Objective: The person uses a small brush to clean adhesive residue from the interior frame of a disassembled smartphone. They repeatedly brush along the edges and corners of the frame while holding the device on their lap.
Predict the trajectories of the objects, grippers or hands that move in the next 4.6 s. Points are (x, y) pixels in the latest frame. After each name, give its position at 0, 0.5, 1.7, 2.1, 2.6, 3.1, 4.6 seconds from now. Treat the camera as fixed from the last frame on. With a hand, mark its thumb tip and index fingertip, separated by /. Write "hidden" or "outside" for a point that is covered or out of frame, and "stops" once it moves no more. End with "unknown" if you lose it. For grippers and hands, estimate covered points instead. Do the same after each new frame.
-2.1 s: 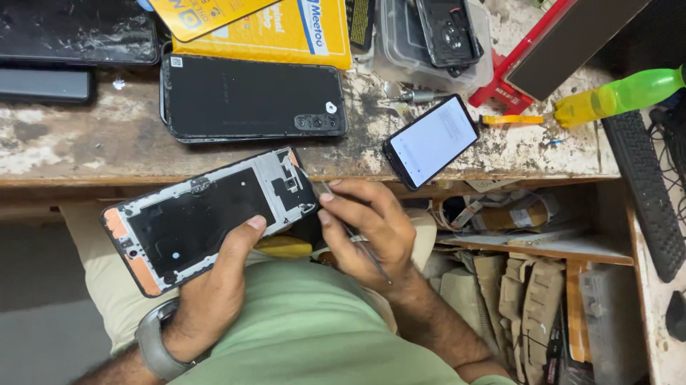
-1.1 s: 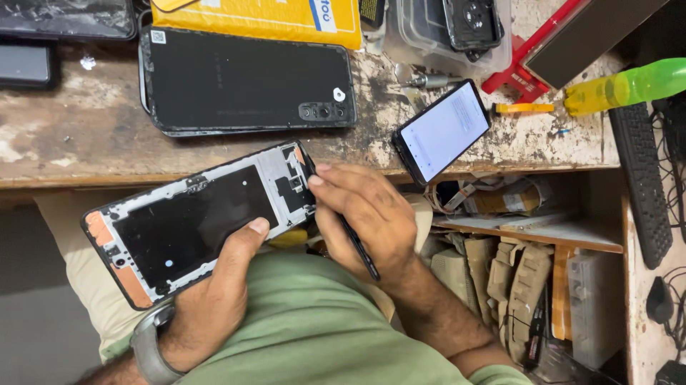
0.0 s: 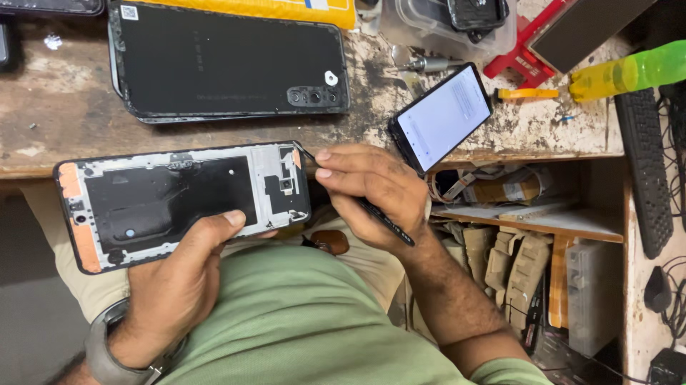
disassembled smartphone frame: (183, 206) (185, 206) (188, 205) (189, 205) (191, 202) (190, 203) (201, 202)
thin black tweezers: (358, 198) (365, 198) (371, 183) (374, 181) (371, 181) (371, 177) (363, 174)
left hand: (232, 220)/(239, 193) (234, 220)/(242, 195) (234, 217)/(240, 194) (235, 216)/(233, 191) (236, 218)/(241, 193) (236, 214)/(233, 183) (246, 216)/(245, 187)
right hand: (328, 183)/(325, 176) (336, 183)/(339, 180) (337, 172)/(337, 164) (335, 173)/(334, 165) (336, 169)/(335, 161) (333, 170)/(328, 161) (320, 167)/(318, 158)

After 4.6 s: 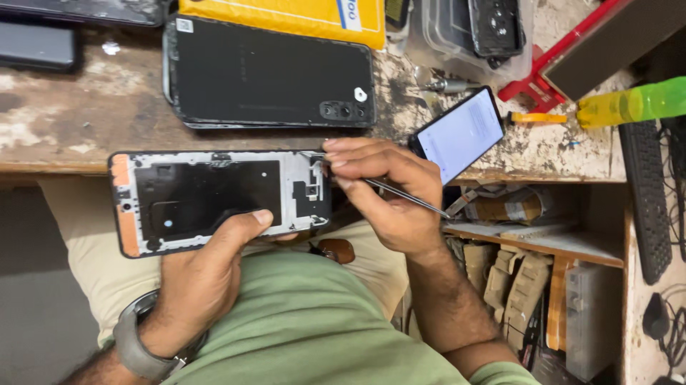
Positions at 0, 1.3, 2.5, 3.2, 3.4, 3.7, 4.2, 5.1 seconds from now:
disassembled smartphone frame: (221, 203) (226, 201) (233, 195) (234, 195) (236, 194) (233, 194) (232, 189) (259, 214)
thin black tweezers: (379, 185) (348, 188) (383, 187) (360, 189) (366, 187) (386, 189) (390, 184) (407, 174)
left hand: (262, 219)/(263, 191) (264, 219)/(268, 195) (268, 218)/(273, 198) (268, 216)/(267, 191) (270, 215)/(272, 191) (269, 217)/(267, 190) (264, 216)/(266, 195) (288, 259)/(311, 189)
right hand: (338, 176)/(337, 168) (323, 179)/(320, 171) (342, 181)/(338, 174) (333, 182)/(328, 173) (331, 176)/(329, 170) (341, 178)/(338, 171) (350, 168)/(352, 159) (405, 167)/(386, 164)

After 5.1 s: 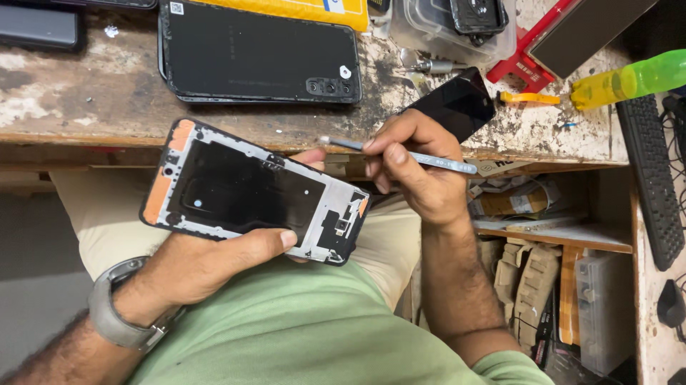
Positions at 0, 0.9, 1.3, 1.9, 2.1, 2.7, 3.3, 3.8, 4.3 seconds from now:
disassembled smartphone frame: (255, 194) (220, 173) (233, 182) stops
thin black tweezers: (399, 154) (367, 188) (360, 194) (361, 190) (366, 190) (351, 187) (356, 187) (357, 187) (348, 189)
left hand: (285, 236)/(306, 171) (256, 203)/(269, 192) (264, 207)/(274, 192) (270, 209)/(280, 199) stops
right hand: (396, 146)/(379, 147) (326, 175)/(334, 161) (321, 186)/(326, 171) (320, 182)/(322, 170) (320, 183)/(322, 171) (314, 182)/(315, 170) (319, 180)/(318, 168) (319, 177)/(322, 167) (313, 177)/(317, 166)

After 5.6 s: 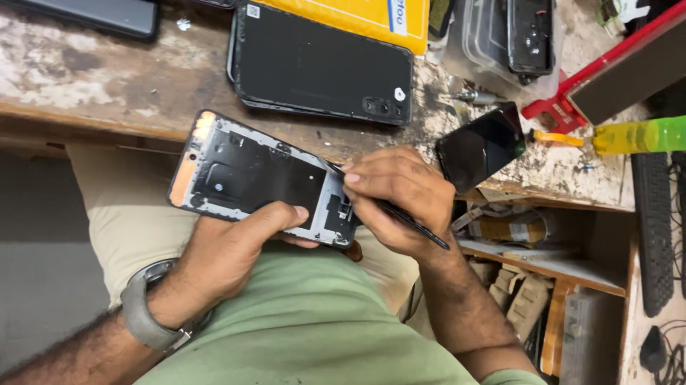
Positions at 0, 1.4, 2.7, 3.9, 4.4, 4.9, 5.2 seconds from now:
disassembled smartphone frame: (267, 183) (268, 180) (264, 181) (266, 179) (276, 181) (276, 181) (281, 182)
thin black tweezers: (386, 205) (392, 210) (393, 215) (355, 202) (382, 208) (346, 193) (379, 203)
left hand: (294, 210)/(300, 193) (297, 210)/(308, 201) (296, 212)/(306, 198) (294, 207)/(302, 194) (302, 211)/(310, 198) stops
right hand: (340, 186)/(344, 178) (353, 191)/(359, 183) (355, 195)/(367, 192) (325, 186)/(330, 175) (330, 182)/(336, 173) (315, 178)/(319, 166) (324, 179)/(327, 168)

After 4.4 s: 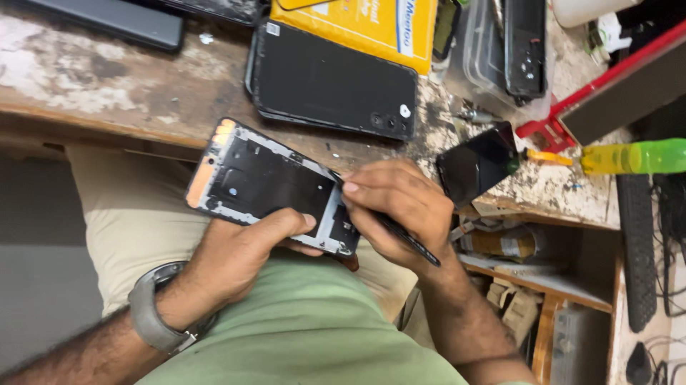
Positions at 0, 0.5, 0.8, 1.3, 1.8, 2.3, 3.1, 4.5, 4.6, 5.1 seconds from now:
disassembled smartphone frame: (279, 189) (279, 189) (284, 190) (279, 188) (285, 189) (283, 188) (291, 207) (296, 218) (298, 222) (300, 228)
thin black tweezers: (384, 218) (349, 202) (380, 213) (332, 196) (355, 205) (396, 209) (346, 181) (369, 181) (370, 177) (364, 178)
left hand: (303, 219)/(311, 207) (302, 217)/(310, 207) (306, 217)/(315, 209) (298, 218)/(308, 204) (305, 216)/(313, 204) (304, 217)/(314, 208) (307, 250)/(310, 234) (309, 257)/(319, 244) (312, 263)/(321, 258) (311, 267)/(322, 252)
right hand: (333, 192)/(340, 183) (319, 188)/(324, 176) (327, 188)/(332, 177) (307, 181)/(309, 169) (311, 181)/(314, 168) (351, 185)/(360, 175) (340, 203)/(337, 178) (333, 186)/(350, 177) (332, 184)/(349, 175) (315, 173)/(340, 170)

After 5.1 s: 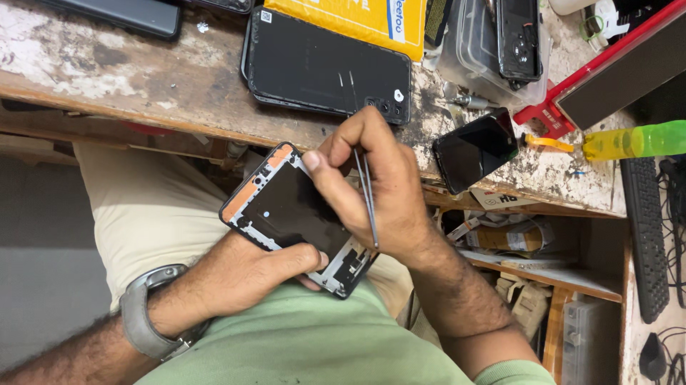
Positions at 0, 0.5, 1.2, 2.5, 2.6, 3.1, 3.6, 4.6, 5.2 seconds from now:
disassembled smartphone frame: (301, 218) (289, 196) (294, 186) (297, 191) (298, 190) (303, 189) (298, 187) (296, 186) (305, 190)
thin black tweezers: (361, 164) (400, 171) (361, 198) (360, 209) (360, 207) (369, 195) (350, 201) (343, 193) (360, 198)
left hand: (313, 256)/(324, 243) (306, 229)/(319, 221) (315, 209)/(326, 199) (320, 216)/(330, 211) stops
right hand: (314, 161)/(338, 157) (383, 152)/(356, 128) (326, 175)/(331, 161) (329, 182)/(323, 168) (327, 181)/(321, 167) (329, 170)/(326, 158) (321, 174)/(317, 161) (319, 173)/(313, 158) (324, 176)/(318, 161)

